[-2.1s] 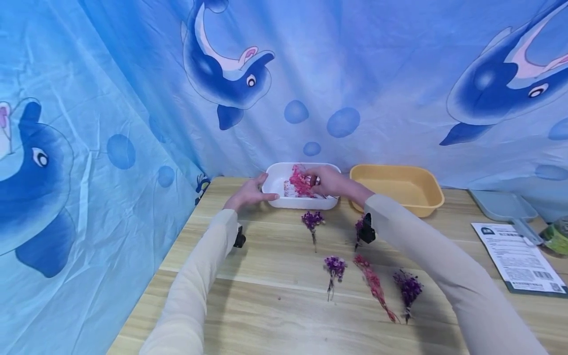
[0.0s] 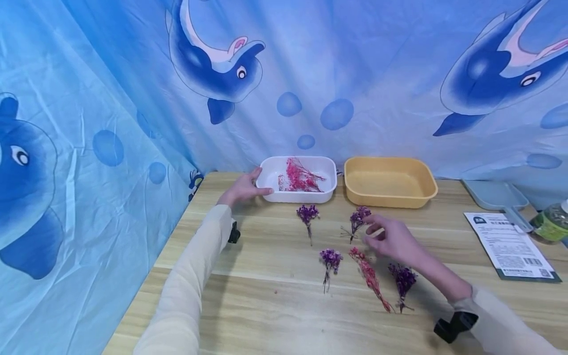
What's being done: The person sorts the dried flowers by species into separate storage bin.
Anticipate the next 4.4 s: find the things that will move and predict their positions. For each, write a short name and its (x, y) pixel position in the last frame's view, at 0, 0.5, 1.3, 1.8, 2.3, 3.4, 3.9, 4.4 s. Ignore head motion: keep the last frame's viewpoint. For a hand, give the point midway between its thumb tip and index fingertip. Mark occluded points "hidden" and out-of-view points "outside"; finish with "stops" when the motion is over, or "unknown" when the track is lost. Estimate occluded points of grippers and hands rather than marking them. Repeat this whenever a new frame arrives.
long pink dried flower sprig: (370, 275) (370, 275) (369, 272) (366, 273) (369, 271) (369, 240) (353, 211) (339, 187)
right hand: (360, 232) (366, 260) (362, 272) (360, 276) (360, 275) (358, 241) (343, 212) (329, 189)

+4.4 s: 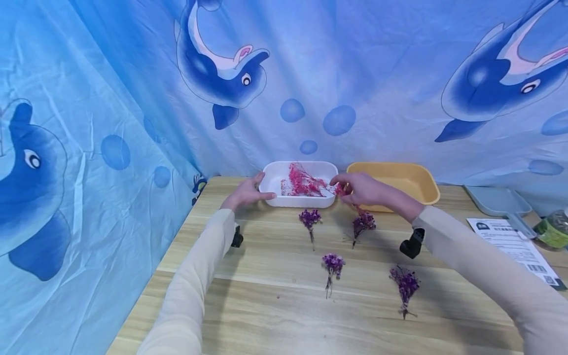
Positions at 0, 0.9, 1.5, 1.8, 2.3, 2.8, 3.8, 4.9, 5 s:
long pink dried flower sprig: (342, 191) (310, 180) (303, 185) (303, 187) (303, 188) (306, 191) stops
right hand: (332, 193) (306, 177) (296, 180) (295, 180) (295, 180) (309, 173) (411, 179) (426, 190) (426, 190)

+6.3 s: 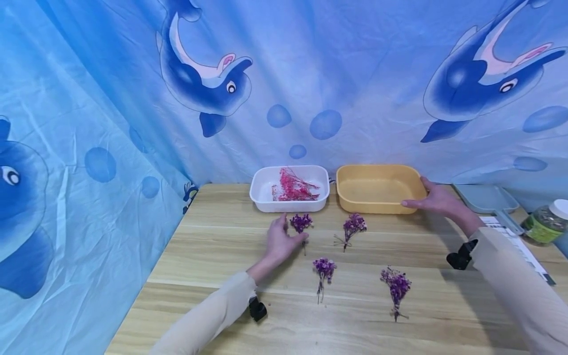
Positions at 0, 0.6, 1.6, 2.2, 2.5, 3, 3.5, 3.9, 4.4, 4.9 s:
purple dried flower sprig: (301, 225) (302, 226) (308, 223) (342, 188) (360, 179) (367, 175) (370, 176) (373, 180) (374, 193) (374, 193)
left hand: (291, 224) (297, 224) (305, 221) (339, 187) (357, 177) (364, 173) (367, 174) (370, 173) (362, 182) (348, 221)

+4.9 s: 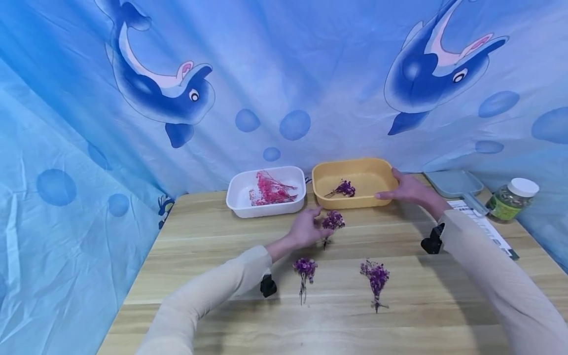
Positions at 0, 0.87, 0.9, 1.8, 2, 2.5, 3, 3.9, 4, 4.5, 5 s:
purple dried flower sprig: (333, 222) (332, 223) (332, 223) (330, 219) (330, 213) (337, 191) (345, 181) (348, 176) (348, 177) (353, 192) (353, 192)
left hand: (323, 219) (328, 224) (328, 224) (326, 221) (326, 215) (333, 194) (340, 182) (342, 177) (341, 177) (340, 178) (327, 192)

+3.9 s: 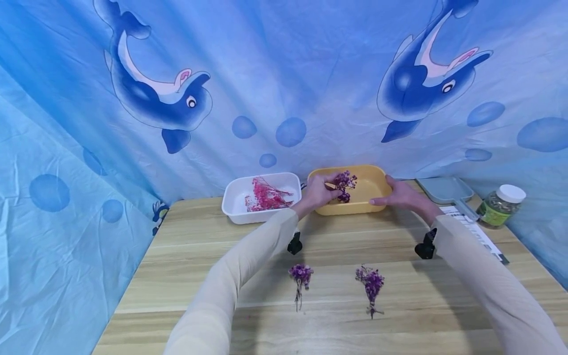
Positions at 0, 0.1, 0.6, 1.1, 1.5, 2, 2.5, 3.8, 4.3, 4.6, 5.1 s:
purple dried flower sprig: (343, 181) (343, 182) (348, 198) stops
purple dried flower sprig: (300, 277) (300, 277) (300, 277) (300, 277) (300, 277) (300, 277) (300, 272) (318, 213) (325, 189) (330, 176) (332, 173)
left hand: (337, 182) (336, 183) (335, 184) (322, 197) (294, 235) (293, 272) (300, 272) (318, 214) (326, 189) (330, 175) (331, 170)

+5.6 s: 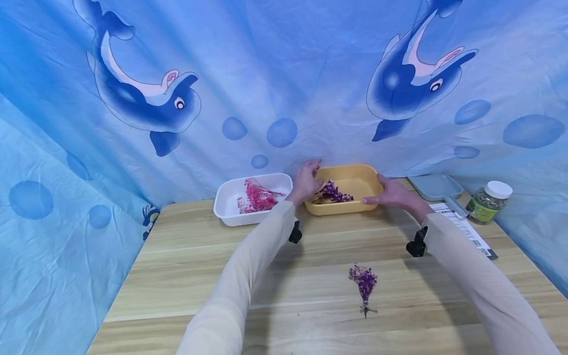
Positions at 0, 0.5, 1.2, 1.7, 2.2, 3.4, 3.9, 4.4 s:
left hand: (318, 169) (319, 174) (334, 217) (342, 258) (351, 270) (359, 283) (356, 284) (355, 282)

